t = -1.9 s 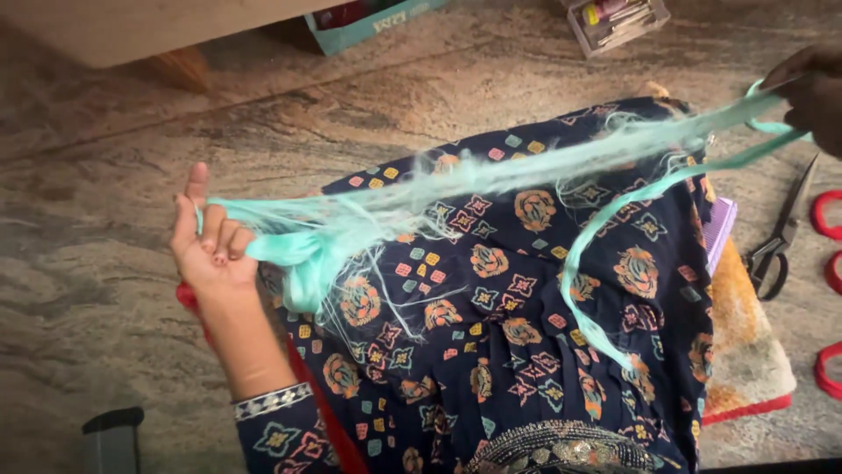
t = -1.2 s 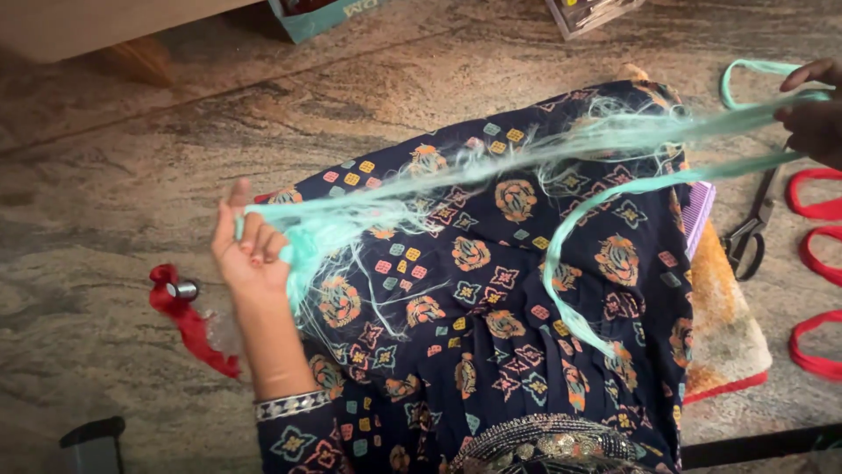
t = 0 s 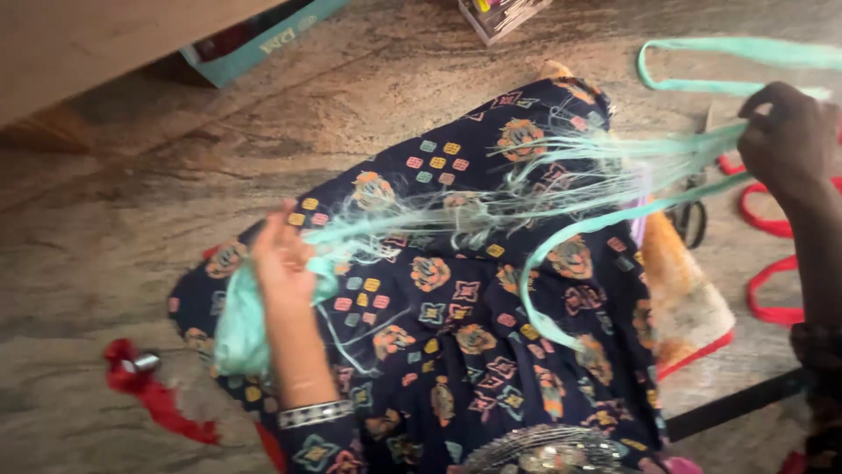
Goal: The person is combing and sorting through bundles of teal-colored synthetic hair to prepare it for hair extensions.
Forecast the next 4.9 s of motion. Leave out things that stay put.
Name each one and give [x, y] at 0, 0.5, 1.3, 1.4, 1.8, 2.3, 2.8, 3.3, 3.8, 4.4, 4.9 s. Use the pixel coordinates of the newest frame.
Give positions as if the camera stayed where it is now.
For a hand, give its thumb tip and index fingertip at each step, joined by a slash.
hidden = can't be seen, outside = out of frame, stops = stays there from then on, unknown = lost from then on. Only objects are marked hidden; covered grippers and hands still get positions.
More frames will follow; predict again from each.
thick teal synthetic hair bundle: [253, 300] [341, 271] [351, 259] [347, 258] [344, 262] [339, 259] [323, 267] [290, 262] [286, 263] [275, 258] [273, 257]
thin teal synthetic hair bundle: [691, 158] [612, 172] [612, 172] [612, 172] [612, 172] [612, 172] [583, 171] [629, 149] [659, 134] [651, 137] [662, 129]
left hand: [273, 217]/[288, 206] [484, 189]/[484, 183] [469, 180]/[470, 184] [457, 176]/[459, 179] [481, 210]/[483, 197] [455, 198]/[455, 196] [413, 186]/[413, 173] [146, 218]/[175, 192] [152, 210]/[181, 186] [103, 233]/[122, 204] [114, 229]/[131, 210]
right hand: [766, 125]/[755, 124] [526, 197]/[523, 192] [494, 191]/[496, 189] [498, 197]/[500, 195] [527, 210]/[522, 200] [521, 189]/[520, 185] [583, 154]/[581, 145] unknown

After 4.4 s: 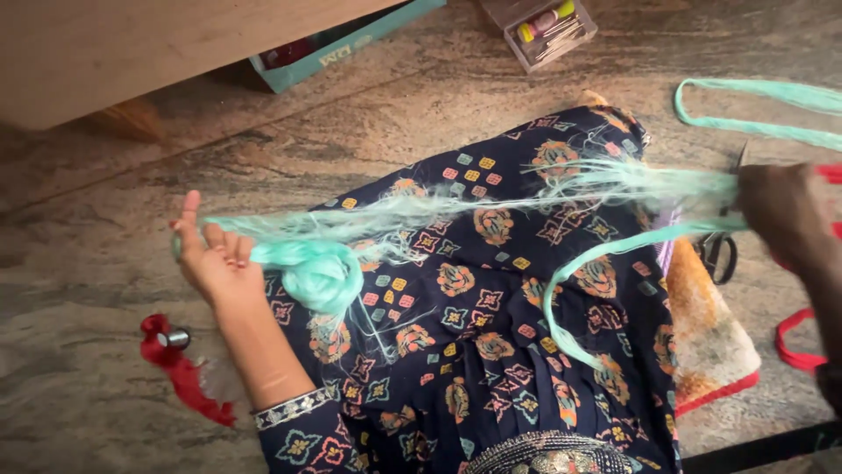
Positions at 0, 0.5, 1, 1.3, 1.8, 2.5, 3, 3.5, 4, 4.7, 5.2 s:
thick teal synthetic hair bundle: [313, 263] [310, 262] [317, 255] [317, 253] [317, 256] [307, 264] [307, 268] [326, 254] [330, 247] [323, 255] [363, 247]
thin teal synthetic hair bundle: [691, 191] [700, 185] [712, 172] [714, 173] [699, 176] [720, 165] [713, 172] [677, 169] [647, 158] [622, 166] [622, 166]
left hand: [168, 220]/[187, 195] [173, 218]/[192, 202] [194, 204]/[199, 208] [193, 213]/[208, 211] [156, 245]/[170, 225] [127, 241]/[154, 222] [119, 259]/[150, 237] [219, 209]/[243, 199] [217, 204]/[253, 200] [222, 218]/[241, 211] [491, 191]/[493, 178]
right hand: [734, 198]/[739, 201] [760, 185]/[770, 191] [755, 185]/[764, 192] [724, 182]/[729, 188] [743, 170]/[753, 175] [784, 146]/[788, 156] [775, 159]/[786, 168] [719, 145]/[716, 139] [555, 154]/[557, 148] [500, 178]/[497, 174] [509, 192]/[504, 189]

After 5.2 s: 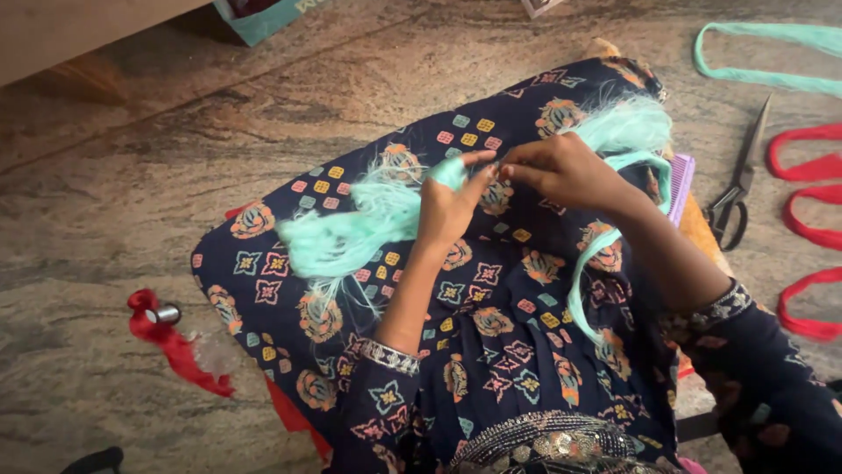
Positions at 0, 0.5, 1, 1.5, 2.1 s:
left hand: [489, 170]/[491, 156] [459, 163]/[461, 163] [465, 154]/[470, 135] [471, 157]/[476, 156] [430, 146]/[427, 168]
right hand: [509, 173]/[503, 168] [520, 152]/[512, 163] [528, 159]/[520, 171] [533, 174]/[528, 186] [533, 153]/[538, 176]

